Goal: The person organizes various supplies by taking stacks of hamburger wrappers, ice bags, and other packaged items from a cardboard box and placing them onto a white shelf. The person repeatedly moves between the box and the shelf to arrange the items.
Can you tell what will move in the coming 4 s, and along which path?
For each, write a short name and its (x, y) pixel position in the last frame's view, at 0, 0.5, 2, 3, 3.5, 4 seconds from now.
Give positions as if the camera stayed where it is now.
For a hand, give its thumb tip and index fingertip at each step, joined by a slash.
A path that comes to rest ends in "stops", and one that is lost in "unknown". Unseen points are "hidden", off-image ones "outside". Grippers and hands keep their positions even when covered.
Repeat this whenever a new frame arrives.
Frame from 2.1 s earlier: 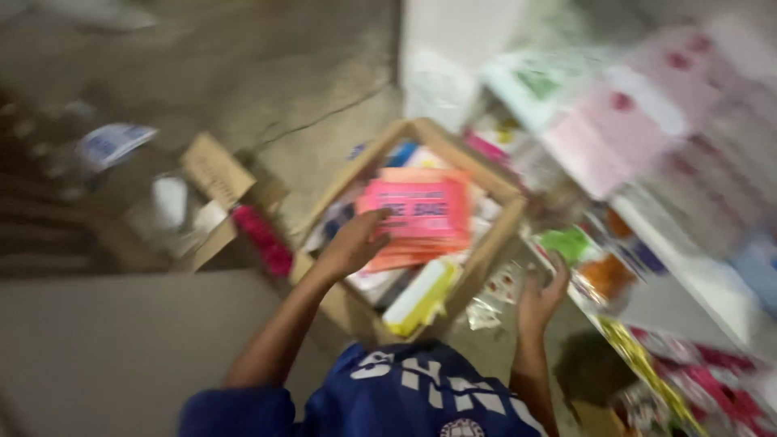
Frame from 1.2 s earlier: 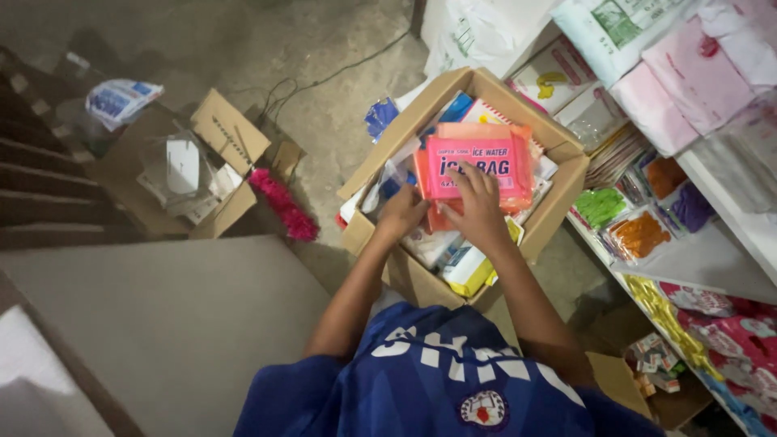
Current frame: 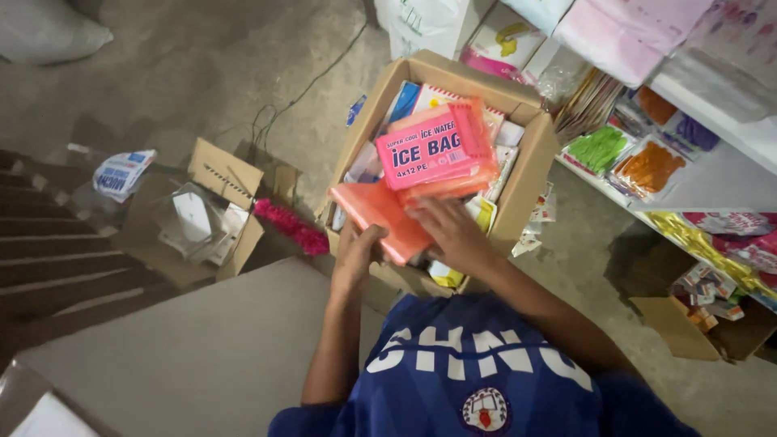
orange and white wrapper pack: (381, 221) (407, 215) (415, 206) (422, 197) (599, 139) outside
left hand: (383, 226)/(375, 203) (372, 205)/(364, 189) (383, 231)/(368, 190) (357, 206)/(369, 199) (563, 151)/(563, 127) outside
right hand: (425, 247)/(408, 207) (427, 222)/(418, 212) (449, 209)/(444, 174) (476, 191)/(462, 184) (665, 184)/(687, 150) outside

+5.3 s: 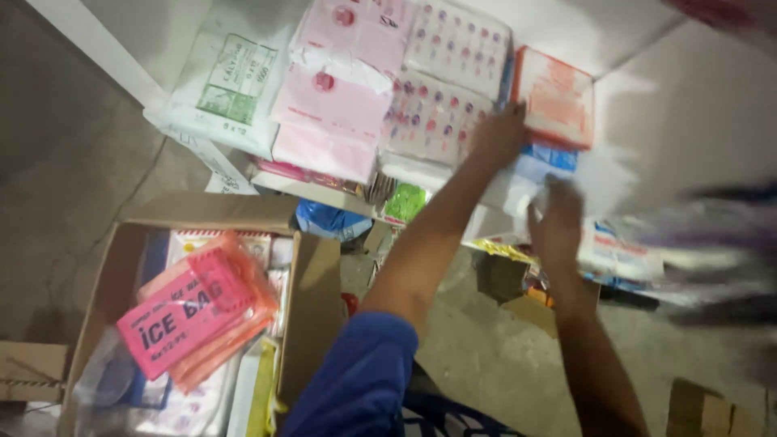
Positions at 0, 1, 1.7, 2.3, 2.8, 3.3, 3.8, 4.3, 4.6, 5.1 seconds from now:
orange and white wrapper pack: (554, 98) hidden (522, 111) stops
orange and white wrapper pack: (216, 342) (216, 342) (216, 342) (216, 342) (216, 342) (216, 342) (178, 376) (128, 406) outside outside
pink ice bag pack: (182, 318) (182, 318) (182, 318) (182, 318) (182, 318) (182, 318) (137, 350) (91, 367) stops
bunch of colorful cartoon packets: (716, 255) (716, 255) outside (758, 183) (660, 133) hidden hidden hidden hidden hidden
left hand: (516, 132)/(523, 105) (519, 269)/(476, 149) (765, 239)/outside (596, 167)/(605, 132) (299, 310)/(303, 269) (133, 411)/(101, 411) (157, 385)/(107, 376) outside outside outside
right hand: (531, 205)/(550, 183) (657, 238)/(643, 170) outside outside (572, 269)/(577, 241) (245, 343)/(224, 318) (198, 375)/(166, 312) (178, 386)/(147, 335) outside/(131, 422) outside/(100, 414)

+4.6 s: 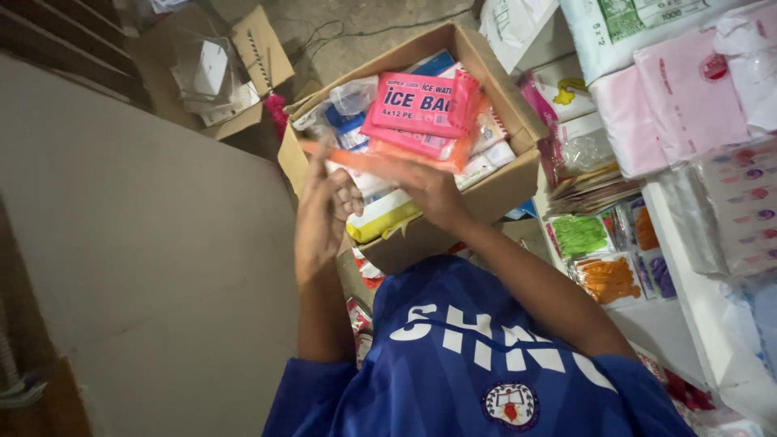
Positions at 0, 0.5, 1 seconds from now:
orange and white wrapper pack: (362, 161) (372, 157) (549, 139)
left hand: (338, 174)/(326, 135) (346, 187)/(341, 160) (500, 157)/(485, 98)
right hand: (396, 187)/(390, 160) (407, 186)/(405, 135) (556, 179)/(594, 138)

